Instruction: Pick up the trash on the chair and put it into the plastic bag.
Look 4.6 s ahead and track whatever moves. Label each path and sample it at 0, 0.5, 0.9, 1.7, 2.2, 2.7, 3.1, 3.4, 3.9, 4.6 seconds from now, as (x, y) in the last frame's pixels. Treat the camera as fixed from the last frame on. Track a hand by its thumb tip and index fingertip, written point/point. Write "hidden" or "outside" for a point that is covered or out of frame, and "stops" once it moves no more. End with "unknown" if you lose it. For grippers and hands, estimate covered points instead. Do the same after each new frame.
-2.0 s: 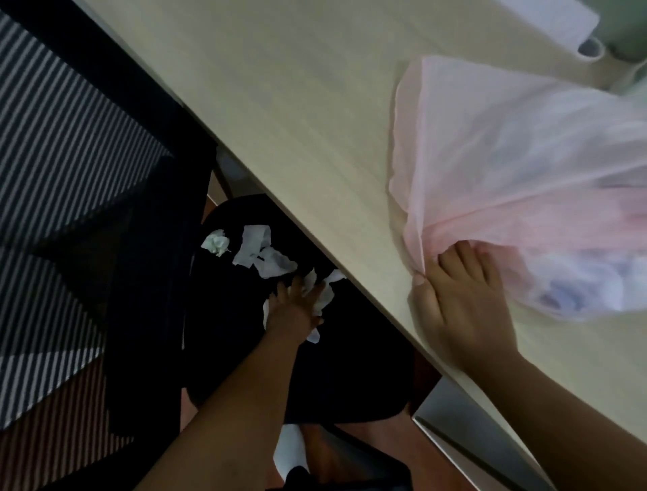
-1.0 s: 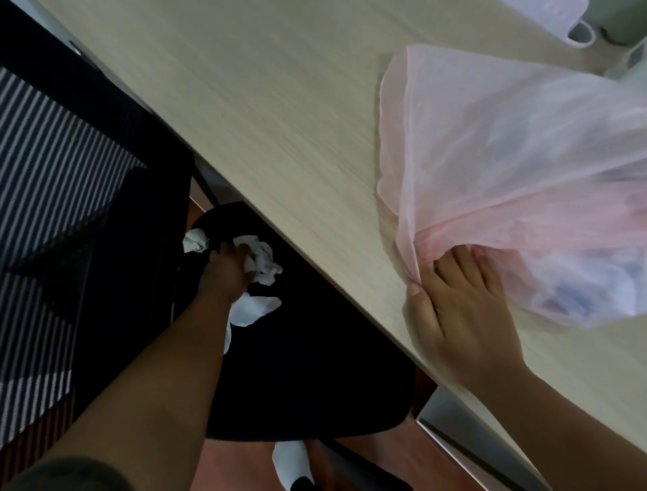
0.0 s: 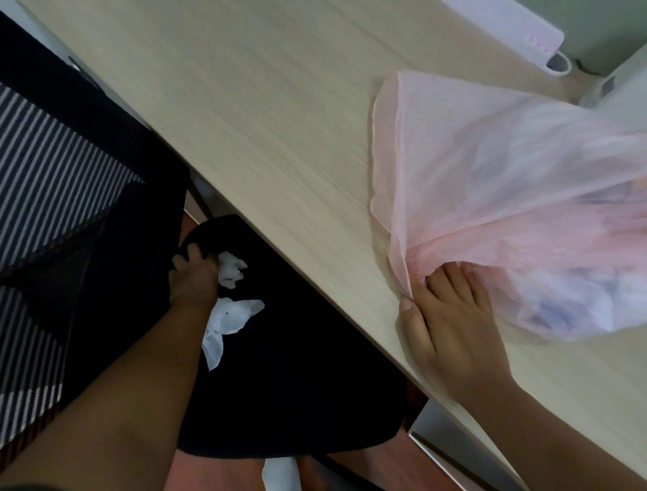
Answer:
pink plastic bag: (516, 205) (525, 205) (523, 207) (494, 207) (503, 205) (544, 204) (642, 220) outside outside outside
bunch of white tissue scraps: (226, 299) (238, 308) (245, 316) (265, 321) (259, 323) (256, 336) (224, 294) (454, 76) outside outside
left hand: (202, 282)/(205, 274) (254, 366)/(244, 310) (240, 337)/(243, 298) (279, 365)/(280, 311) (258, 372)/(239, 341) (267, 349)/(254, 327) (237, 259)/(240, 218) outside outside outside/(621, 184)
right hand: (416, 303)/(410, 287) (415, 305)/(407, 280) (415, 304)/(407, 277) (411, 301)/(407, 275) (412, 301)/(407, 271) (416, 302)/(410, 269) (520, 297)/(500, 279) outside unknown

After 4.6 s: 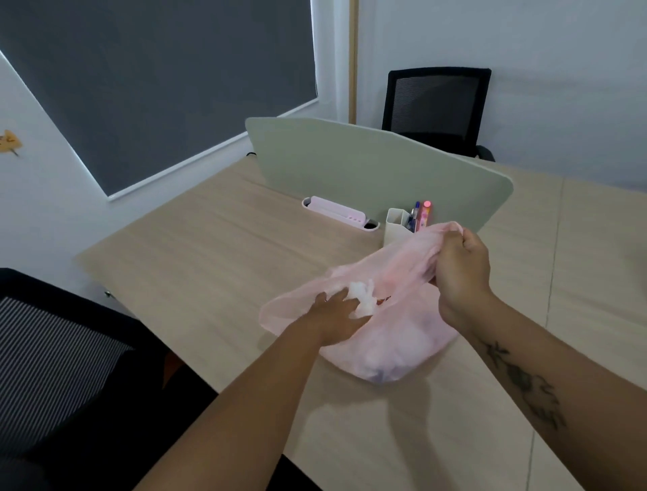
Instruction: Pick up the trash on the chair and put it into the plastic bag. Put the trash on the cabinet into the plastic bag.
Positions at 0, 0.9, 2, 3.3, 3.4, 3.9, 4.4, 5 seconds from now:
pink plastic bag: (389, 314) (360, 248) (233, 316) (261, 337) (259, 333) (244, 311) (250, 305) (43, 189)
bunch of white tissue scraps: (359, 298) (327, 236) hidden hidden hidden hidden hidden hidden
black mesh office chair: (101, 405) (101, 405) (109, 443) (216, 414) stops
left hand: (367, 317)/(358, 299) (272, 197)/(285, 208) outside (95, 448)/outside (129, 398)/(9, 380) (220, 272)/(210, 278) (182, 233)/(192, 232) outside
right hand: (453, 227)/(431, 232) (473, 149)/(460, 165) (254, 190)/(262, 202) (336, 219)/(330, 230) (341, 214)/(335, 225) (309, 239)/(324, 232) (372, 261)/(381, 252) (162, 53)/(167, 70)

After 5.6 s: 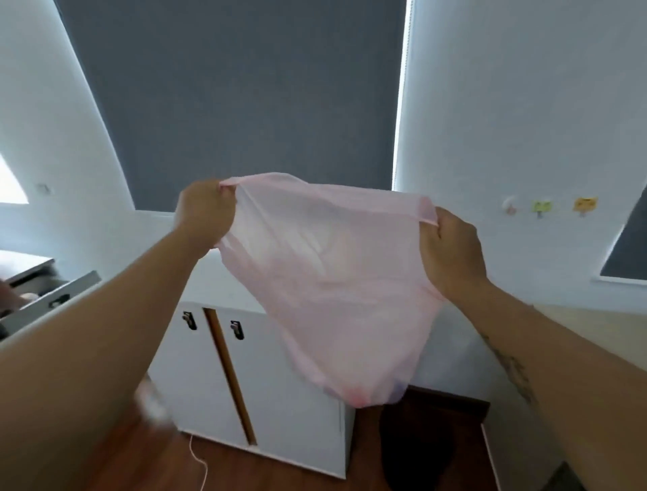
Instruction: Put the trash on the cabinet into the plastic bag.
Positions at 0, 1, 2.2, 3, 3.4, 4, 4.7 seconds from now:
pink plastic bag: (339, 283) (167, 232) (165, 242) (178, 249) (187, 252) (178, 254) (177, 256)
Coca-Cola bottle with red label: hidden (267, 260) (158, 202) (182, 238) (202, 263) (202, 263) (224, 281)
small water bottle with green label: hidden (275, 267) (275, 267) (275, 267) (275, 267) (199, 224) (195, 239)
left hand: (220, 185)/(228, 201) (130, 183)/(138, 190) (163, 186)/(158, 204) (176, 190)/(184, 202) (192, 192)/(199, 202) (183, 191)/(193, 205) (175, 194)/(186, 213)
right hand: (427, 203)/(429, 243) (208, 220)/(226, 210) (174, 181)/(182, 191) (207, 236)/(212, 227) (287, 260)/(304, 247) (212, 219)/(224, 220) (218, 290)/(238, 269)

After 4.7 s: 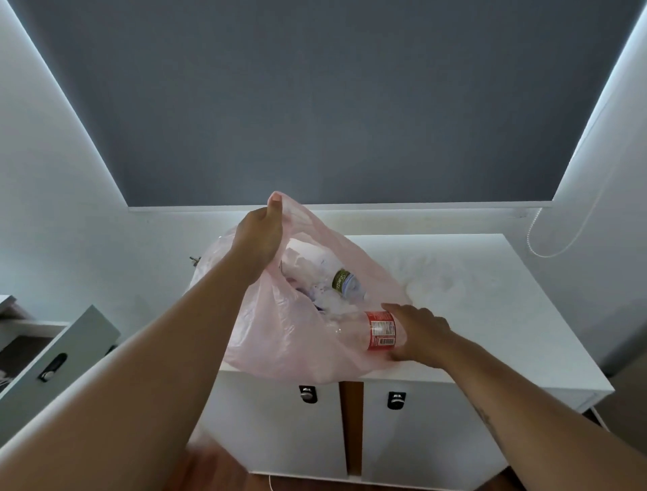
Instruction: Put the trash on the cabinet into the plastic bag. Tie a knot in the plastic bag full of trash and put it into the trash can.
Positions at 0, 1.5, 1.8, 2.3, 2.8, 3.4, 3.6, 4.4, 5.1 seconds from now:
pink plastic bag: (298, 309) (322, 305) (318, 300) (294, 309) (309, 302) (313, 305) (306, 300) (295, 295) (349, 226)
Coca-Cola bottle with red label: (374, 331) (347, 290) (348, 288) (345, 292) (343, 297) (345, 297) (350, 292) (328, 298) hidden
small water bottle with green label: (339, 279) (365, 283) (364, 279) (353, 282) hidden hidden hidden (349, 271) hidden
crumpled white tissue: (430, 280) (417, 283) (405, 283) (286, 289) (310, 286) (307, 289) (313, 281) (295, 284) hidden
left hand: (271, 191)/(288, 223) (291, 200)/(295, 224) (281, 193)/(286, 212) (243, 212)/(253, 232) (260, 210)/(267, 225) (260, 217)/(264, 235) (258, 204)/(262, 221) (180, 273)/(187, 241) (221, 185)/(232, 190)
right hand: (378, 354)/(383, 304) (432, 304)/(441, 292) (422, 287)/(420, 273) (286, 321)/(287, 266) (381, 268)/(381, 237) (416, 283)/(415, 290) (379, 285)/(379, 289) (394, 236)/(391, 240) (474, 145)/(448, 143)

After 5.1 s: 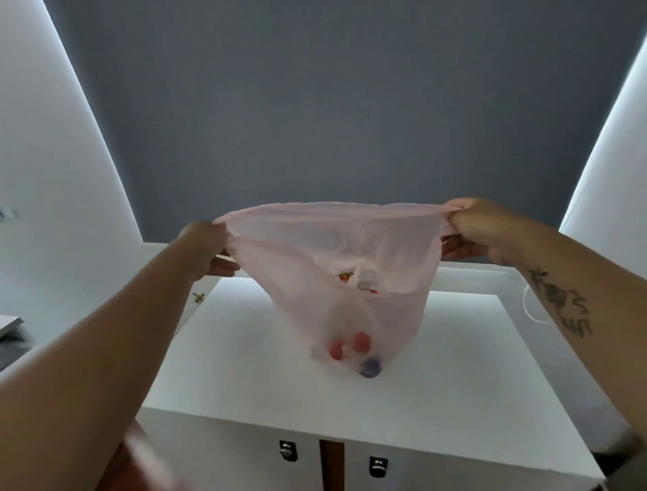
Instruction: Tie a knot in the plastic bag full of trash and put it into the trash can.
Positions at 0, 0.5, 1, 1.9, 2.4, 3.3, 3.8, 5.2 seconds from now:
pink plastic bag: (339, 283) (359, 275) (353, 269) (377, 263) (387, 277) (375, 280) (376, 282) (391, 294)
left hand: (226, 238)/(236, 242) (314, 216)/(306, 212) (250, 223)/(248, 222) (328, 191)/(330, 197) (357, 251)/(302, 229) (340, 217)/(350, 227) (349, 203)/(366, 213) (386, 217)/(404, 223)
right hand: (455, 219)/(432, 216) (453, 225)/(453, 238) (443, 200)/(439, 206) (454, 211)/(448, 211) (465, 211)/(446, 215) (426, 209)/(416, 223) (438, 220)/(432, 234) (437, 227)/(424, 233)

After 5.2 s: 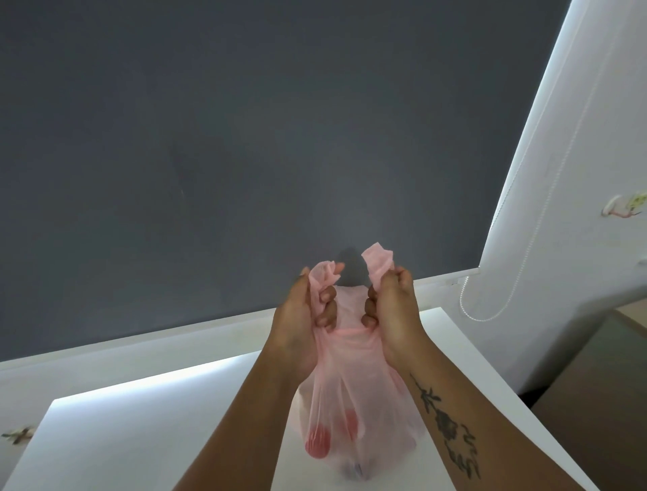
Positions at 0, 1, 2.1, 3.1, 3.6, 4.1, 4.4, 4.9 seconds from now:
pink plastic bag: (354, 390) (365, 389) (373, 386) (370, 383) (375, 384) stops
left hand: (318, 268)/(344, 269) (347, 270)/(339, 289) (326, 276)/(321, 305) (363, 305)/(364, 327) (380, 313)/(379, 323) (372, 300)/(367, 328) (371, 304)/(368, 325) (374, 299)/(367, 326)
right hand: (388, 266)/(372, 277) (348, 277)/(345, 291) (350, 324)/(345, 329) (378, 337)/(380, 323) (396, 333)/(383, 326) (404, 335)/(379, 316) (382, 336)/(379, 311) (381, 332)/(383, 312)

